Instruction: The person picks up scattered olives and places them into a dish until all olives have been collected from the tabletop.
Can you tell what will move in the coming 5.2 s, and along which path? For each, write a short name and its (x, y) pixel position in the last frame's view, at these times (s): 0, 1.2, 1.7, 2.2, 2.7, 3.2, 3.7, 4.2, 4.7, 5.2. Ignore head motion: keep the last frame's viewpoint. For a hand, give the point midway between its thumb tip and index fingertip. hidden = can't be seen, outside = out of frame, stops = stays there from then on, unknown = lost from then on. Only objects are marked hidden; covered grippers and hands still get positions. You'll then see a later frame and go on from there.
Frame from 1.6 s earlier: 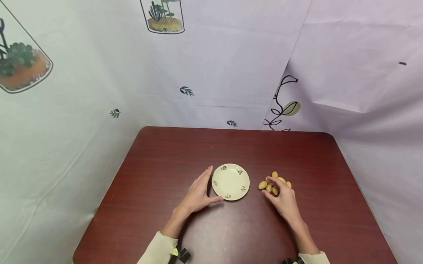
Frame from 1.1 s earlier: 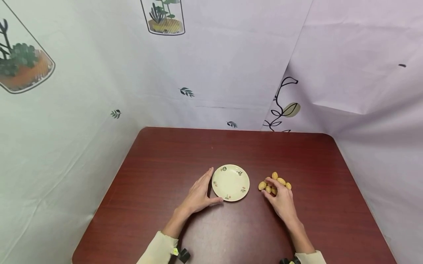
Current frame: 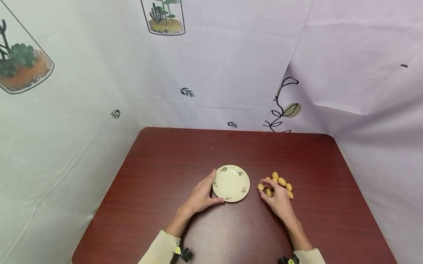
yellow olive: (260, 187) (259, 182) (254, 181) (247, 181) (240, 181) (233, 182) (227, 184) (224, 186) (222, 188) (220, 188)
right hand: (259, 189) (257, 183) (253, 182) (245, 184) (238, 184) (230, 184) (224, 186) (222, 187) (221, 189) (220, 191)

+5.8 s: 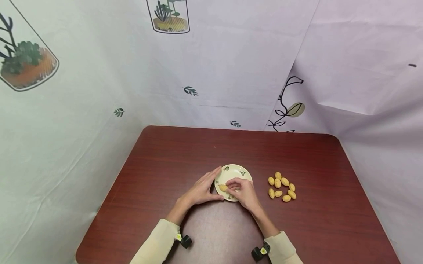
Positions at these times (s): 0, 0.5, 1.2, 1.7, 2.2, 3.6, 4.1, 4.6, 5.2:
right hand: (223, 190) (223, 189) (223, 186) (228, 183) (240, 182) (281, 187) (290, 189) (293, 194) (292, 194)

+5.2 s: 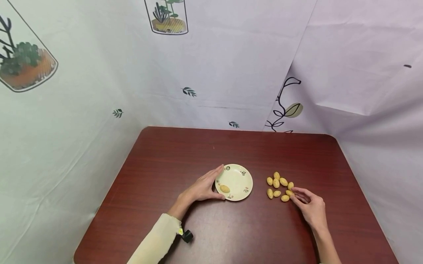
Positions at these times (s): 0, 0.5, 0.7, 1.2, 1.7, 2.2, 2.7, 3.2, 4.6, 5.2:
yellow olive: (290, 193) (290, 193) (290, 193) (291, 192) (291, 192) (290, 186) (281, 179) (264, 176) (235, 189) (233, 193)
right hand: (291, 194) (291, 195) (291, 195) (291, 193) (293, 193) (291, 186) (281, 180) (264, 176) (232, 190) (229, 195)

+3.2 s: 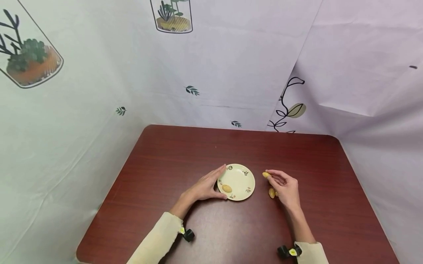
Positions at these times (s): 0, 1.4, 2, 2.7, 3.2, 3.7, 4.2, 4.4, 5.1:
yellow olive: (266, 175) (237, 189) (235, 192) stops
right hand: (266, 176) (234, 190) (231, 194) (231, 195) (230, 194) (234, 191) (240, 185) (243, 184) (257, 181)

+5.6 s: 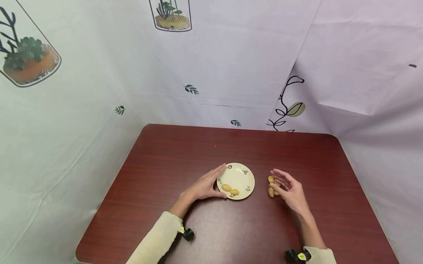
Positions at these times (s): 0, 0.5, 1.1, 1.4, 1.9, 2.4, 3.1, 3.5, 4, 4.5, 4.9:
yellow olive: (277, 182) (277, 182) (277, 183) (277, 184) (276, 184) (277, 184) (278, 183) (278, 183) (276, 180) (268, 179) (258, 181)
right hand: (271, 179) (278, 180) (276, 182) (275, 184) (276, 185) (276, 184) (277, 183) (278, 183) (276, 179) (266, 179) (254, 181)

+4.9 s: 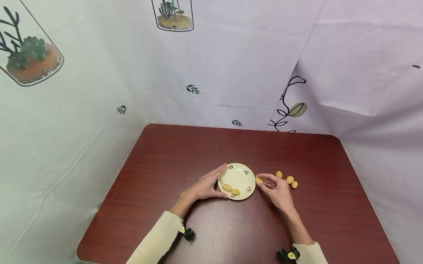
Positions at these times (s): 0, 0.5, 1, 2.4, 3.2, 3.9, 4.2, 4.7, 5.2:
yellow olive: (259, 181) (250, 182) (240, 182) (233, 184) stops
right hand: (256, 182) (246, 183) (236, 184) (229, 186) (230, 184) (237, 180) (246, 179) (260, 176) (275, 172)

